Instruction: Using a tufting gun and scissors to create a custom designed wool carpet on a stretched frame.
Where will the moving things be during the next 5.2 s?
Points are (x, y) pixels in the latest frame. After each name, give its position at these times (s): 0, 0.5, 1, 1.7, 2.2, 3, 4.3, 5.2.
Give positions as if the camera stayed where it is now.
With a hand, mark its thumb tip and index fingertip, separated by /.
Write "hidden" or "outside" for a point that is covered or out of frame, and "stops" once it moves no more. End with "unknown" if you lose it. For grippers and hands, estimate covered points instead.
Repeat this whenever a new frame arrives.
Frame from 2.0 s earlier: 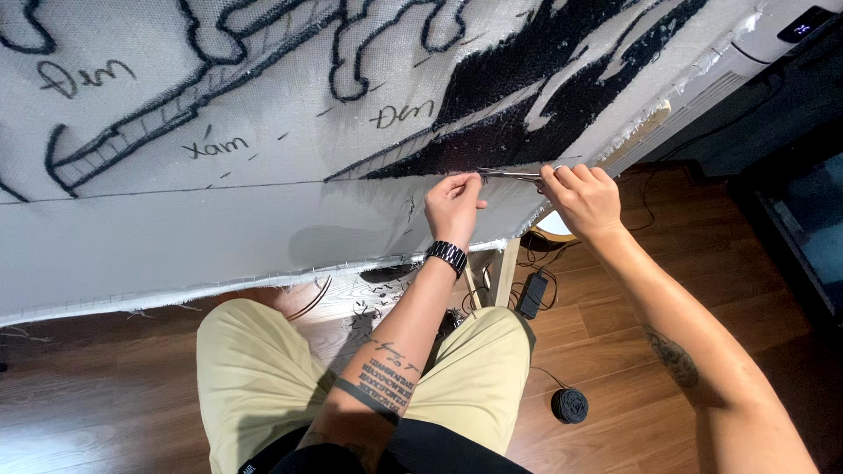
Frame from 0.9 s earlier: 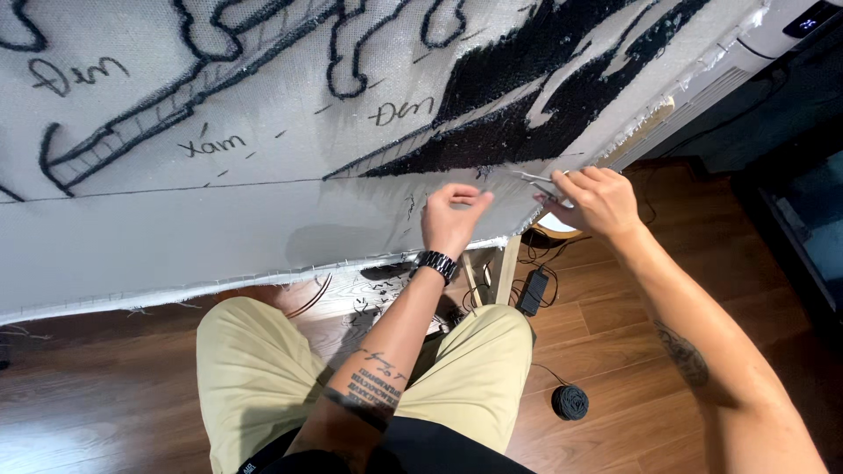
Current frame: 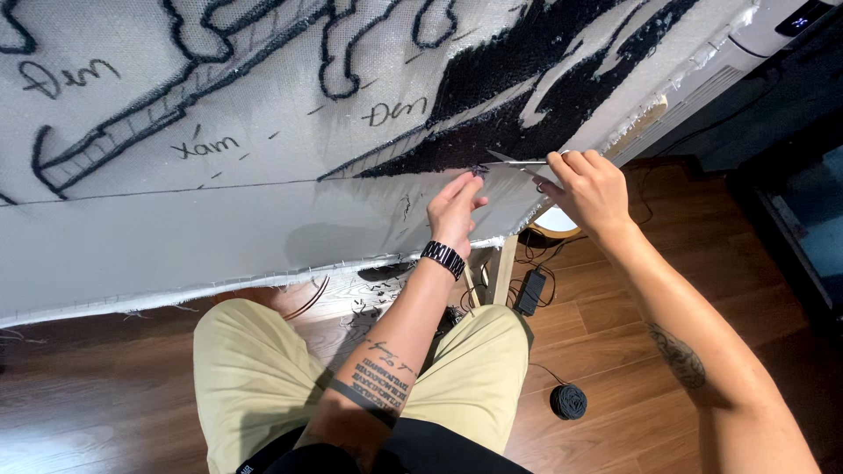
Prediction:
metal scissors: (523, 163) (520, 167) (513, 169) (514, 174) (540, 180) (528, 171) stops
right hand: (544, 183)/(554, 160) (547, 180)/(552, 165) (536, 175)/(542, 168) (536, 173)/(540, 175) (553, 191)/(563, 171) (549, 179)/(556, 167) (540, 184)/(545, 174) (544, 179)/(550, 176)

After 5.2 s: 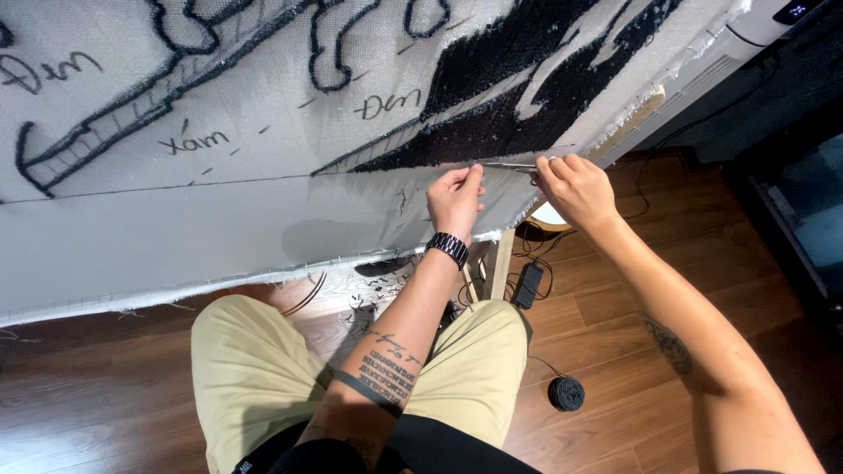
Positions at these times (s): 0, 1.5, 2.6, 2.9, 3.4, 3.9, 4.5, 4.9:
metal scissors: (519, 167) (527, 186) (660, 80) (652, 72) (671, 68) (674, 73) (676, 66) (678, 61)
left hand: (483, 169)/(477, 171) (474, 192)/(469, 191) (674, 19)/(682, 5) (682, 29)/(677, 13) outside/(675, 27) (701, 9)/(690, 25) (707, 15)/(690, 26) (705, 15)/(686, 26)
right hand: (541, 172)/(547, 169) (539, 196)/(550, 177) (627, 117)/(663, 109) (627, 109)/(664, 95) (640, 107)/(674, 91) (644, 122)/(661, 99) (643, 113)/(650, 118) (639, 112)/(645, 117)

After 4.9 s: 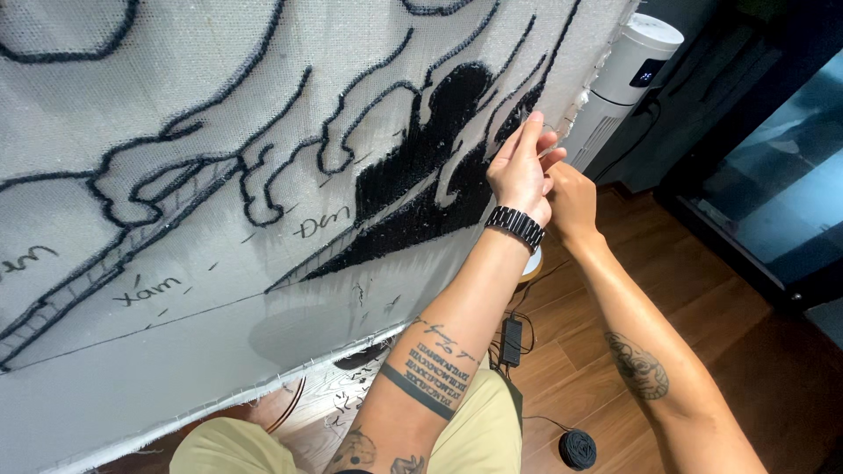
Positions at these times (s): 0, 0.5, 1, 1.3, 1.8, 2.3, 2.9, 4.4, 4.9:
metal scissors: (550, 138) (549, 134) (553, 153) (557, 154) (561, 153) (574, 150) hidden (561, 139) (557, 155)
left hand: (544, 114)/(538, 120) (545, 142)/(545, 148) (526, 121)/(524, 125) (523, 106)/(525, 117) (539, 115)/(542, 124) (554, 93)/(553, 98) (557, 100)/(560, 102) (573, 158)/(569, 167) (509, 131)/(516, 139)
right hand: (535, 180)/(542, 183) (543, 194)/(548, 185) (538, 182)/(551, 174) (543, 184)/(555, 174) (546, 181)/(557, 172) (558, 183)/(569, 182) (555, 185)/(562, 183) (553, 186)/(563, 185) (545, 185)/(559, 176)

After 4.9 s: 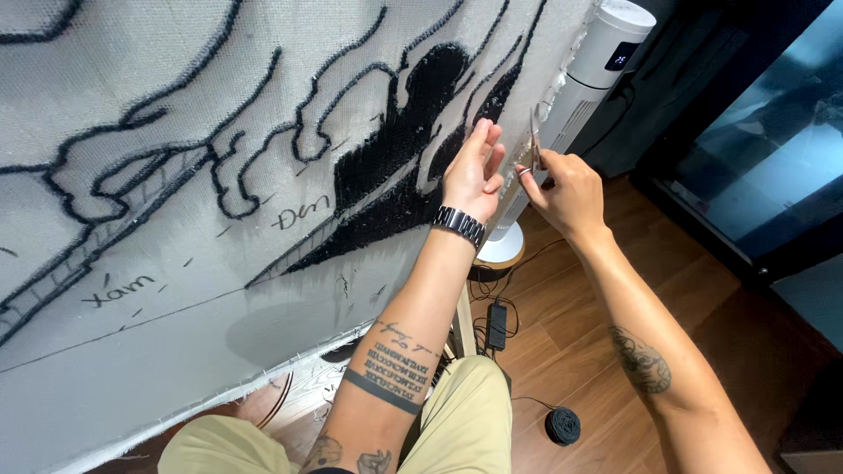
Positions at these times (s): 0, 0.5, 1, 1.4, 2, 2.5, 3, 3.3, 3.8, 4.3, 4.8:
metal scissors: (533, 144) (512, 164) (503, 155) stops
left hand: (485, 119)/(493, 128) (503, 143)/(491, 143) (495, 142)/(486, 139) (491, 146)/(482, 142) (492, 142)/(483, 138) (497, 145)/(490, 139) (494, 146)/(486, 142) stops
right hand: (523, 173)/(536, 164) (511, 181)/(523, 170) (508, 176)/(519, 167) stops

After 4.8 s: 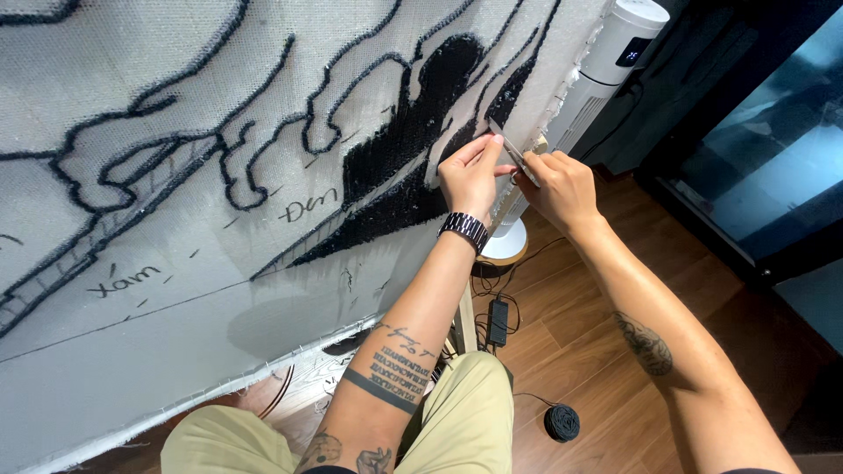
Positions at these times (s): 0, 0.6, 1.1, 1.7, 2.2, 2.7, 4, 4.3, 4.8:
metal scissors: (512, 150) (513, 152) (513, 151) (515, 155) (540, 154) (522, 178) (477, 201) (472, 207) (470, 206)
left hand: (503, 139)/(493, 135) (507, 144)/(496, 138) (503, 138)/(495, 134) (508, 140)/(497, 135) (492, 127)/(492, 131) (455, 265)/(454, 261) (489, 211)/(472, 181) stops
right hand: (521, 173)/(527, 161) (522, 178)/(527, 163) (522, 174)/(528, 160) (520, 177)/(530, 169) (536, 186)/(548, 168) (511, 206)/(522, 194) (471, 229)/(483, 233) (467, 231)/(477, 236) (466, 230)/(472, 228)

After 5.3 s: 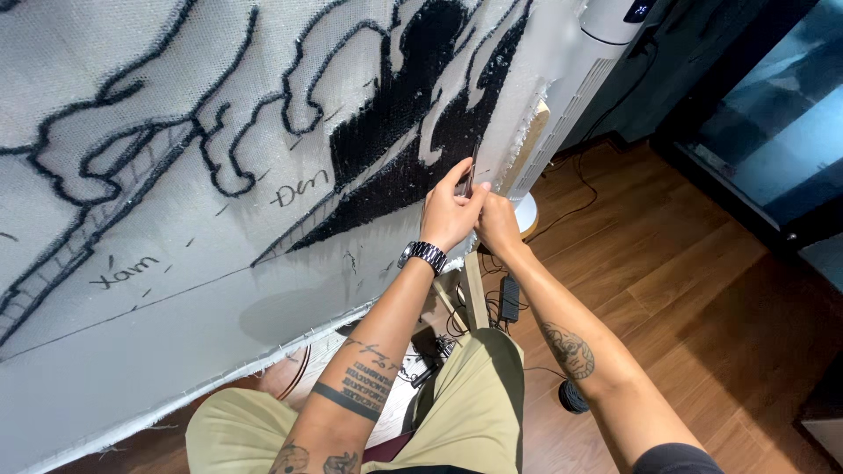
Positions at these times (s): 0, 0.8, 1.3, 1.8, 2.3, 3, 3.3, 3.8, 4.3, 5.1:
metal scissors: (470, 182) (473, 177) (473, 176) (471, 176) (472, 176) (476, 171) (474, 190) (455, 254) (445, 290) (453, 296)
left hand: (491, 187)/(473, 160) (488, 181)/(474, 157) (488, 181)/(473, 156) (487, 179)/(473, 155) (489, 181)/(475, 155) (493, 180)/(479, 155) (481, 195)/(473, 175) (432, 193)/(428, 172) (387, 222)/(412, 202) (396, 271)/(414, 252)
right hand: (466, 208)/(470, 205) (460, 207)/(471, 208) (462, 205)/(471, 205) (463, 202)/(469, 201) (464, 200)/(468, 196) (462, 201)/(468, 203) (455, 223)/(462, 216) (442, 279)/(448, 273) (430, 320)/(435, 315) (435, 318)/(440, 312)

